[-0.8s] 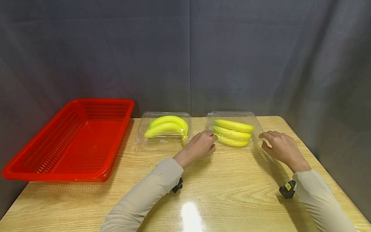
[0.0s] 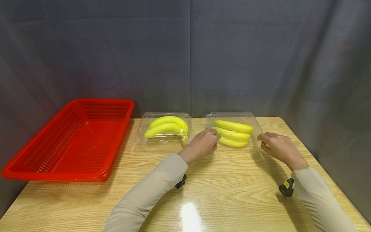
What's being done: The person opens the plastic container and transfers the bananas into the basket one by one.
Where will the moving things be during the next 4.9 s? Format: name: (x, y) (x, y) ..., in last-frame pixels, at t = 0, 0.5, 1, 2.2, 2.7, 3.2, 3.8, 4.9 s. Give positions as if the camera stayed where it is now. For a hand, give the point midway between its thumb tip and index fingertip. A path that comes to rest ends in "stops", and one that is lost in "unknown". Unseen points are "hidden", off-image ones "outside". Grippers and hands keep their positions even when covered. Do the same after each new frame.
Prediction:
left hand: (215, 140) (215, 140) (211, 141) (209, 139) stops

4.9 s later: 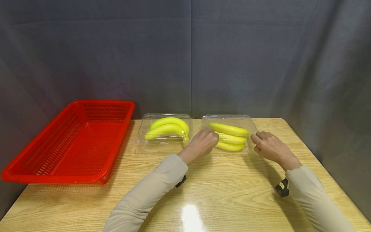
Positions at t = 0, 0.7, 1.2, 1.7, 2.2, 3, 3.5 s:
left hand: (209, 139) (210, 136) (211, 137) (212, 137) (212, 136) (212, 132) (212, 127)
right hand: (255, 142) (257, 139) (255, 139) (255, 140) (256, 137) (259, 131) (259, 128)

